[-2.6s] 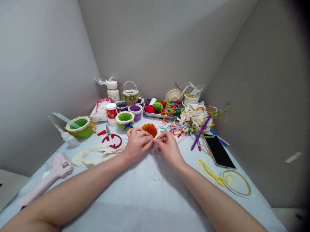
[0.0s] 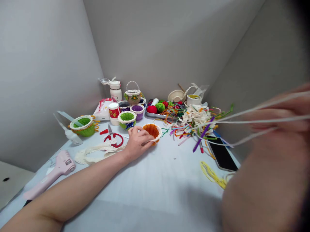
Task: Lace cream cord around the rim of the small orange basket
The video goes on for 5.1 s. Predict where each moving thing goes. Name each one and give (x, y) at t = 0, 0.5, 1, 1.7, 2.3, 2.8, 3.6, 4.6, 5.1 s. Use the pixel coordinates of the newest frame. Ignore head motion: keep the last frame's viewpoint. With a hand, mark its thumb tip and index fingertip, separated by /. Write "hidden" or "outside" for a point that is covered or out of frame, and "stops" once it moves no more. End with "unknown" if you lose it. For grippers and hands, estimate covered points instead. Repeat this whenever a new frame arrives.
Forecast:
thin cream lacing cord: hidden hidden (186, 133) (158, 148) (158, 150) (158, 150) (159, 152) (170, 158) (160, 159)
left hand: (153, 140)/(155, 140) (153, 140)/(155, 140) (151, 140)/(151, 140) (150, 140)/(151, 140) (150, 140)/(151, 140) (149, 140)/(151, 140) (150, 138)/(151, 138) (147, 136)/(148, 139) (149, 136)/(148, 140)

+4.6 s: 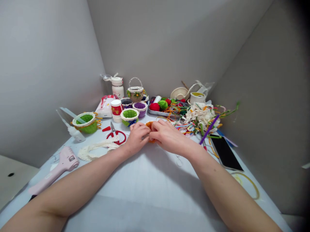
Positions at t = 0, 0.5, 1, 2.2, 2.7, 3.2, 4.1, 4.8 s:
small orange basket with cream rim: (152, 130) (156, 130) (156, 132) (156, 132) (155, 131) (156, 131) (159, 131) (159, 131)
thin cream lacing cord: (174, 157) (165, 157) (153, 159) hidden (151, 162) (151, 181) (155, 182) (155, 182)
right hand: (153, 138)/(153, 142) (134, 156)/(136, 162) (120, 199)/(127, 201) unknown

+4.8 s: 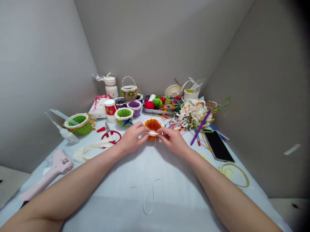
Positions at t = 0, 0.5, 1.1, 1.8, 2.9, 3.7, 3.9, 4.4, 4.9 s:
thin cream lacing cord: (150, 179) (150, 179) (150, 179) (158, 152) (155, 153) (152, 153) (153, 153) (157, 150) (157, 149)
left hand: (148, 134)/(150, 133) (150, 135)/(153, 130) (153, 136)/(155, 133) stops
right hand: (158, 135)/(156, 135) (155, 135)/(153, 135) (157, 135)/(154, 134) (168, 136)/(162, 134) (161, 135)/(158, 137) (158, 136)/(157, 138) (157, 135)/(157, 138) (154, 134)/(161, 133) (159, 132)/(161, 129)

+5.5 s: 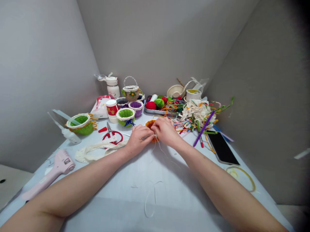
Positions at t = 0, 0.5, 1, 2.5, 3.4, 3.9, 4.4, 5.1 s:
thin cream lacing cord: (160, 148) (161, 144) (162, 139) (193, 136) (162, 150) stops

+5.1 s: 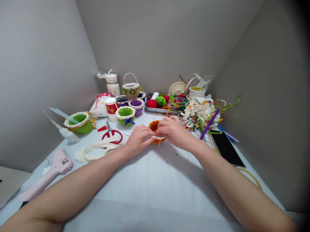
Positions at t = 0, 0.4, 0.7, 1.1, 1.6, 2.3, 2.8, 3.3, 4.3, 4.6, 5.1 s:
thin cream lacing cord: (162, 151) (162, 151) (162, 148) (177, 149) (152, 161) (147, 181) (155, 160) (150, 178) (150, 187) stops
right hand: (158, 132)/(157, 138) (160, 131)/(156, 134) (155, 136)/(154, 138) (140, 160)/(140, 164) (140, 182)/(143, 185) outside (154, 143)/(153, 143) (152, 166)/(153, 167) (162, 140)/(159, 138) (158, 140)/(156, 137) (159, 140)/(157, 136)

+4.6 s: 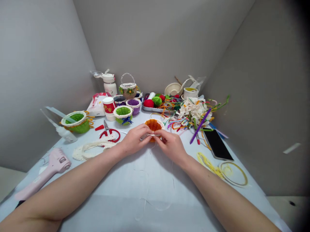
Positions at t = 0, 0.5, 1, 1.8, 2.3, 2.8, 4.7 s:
thin cream lacing cord: (147, 180) (147, 180) (154, 151) (155, 150) (155, 150) (154, 151) hidden
right hand: (155, 137)/(153, 135) (156, 138)/(154, 134) (165, 140)/(160, 137) (161, 139)/(158, 139) stops

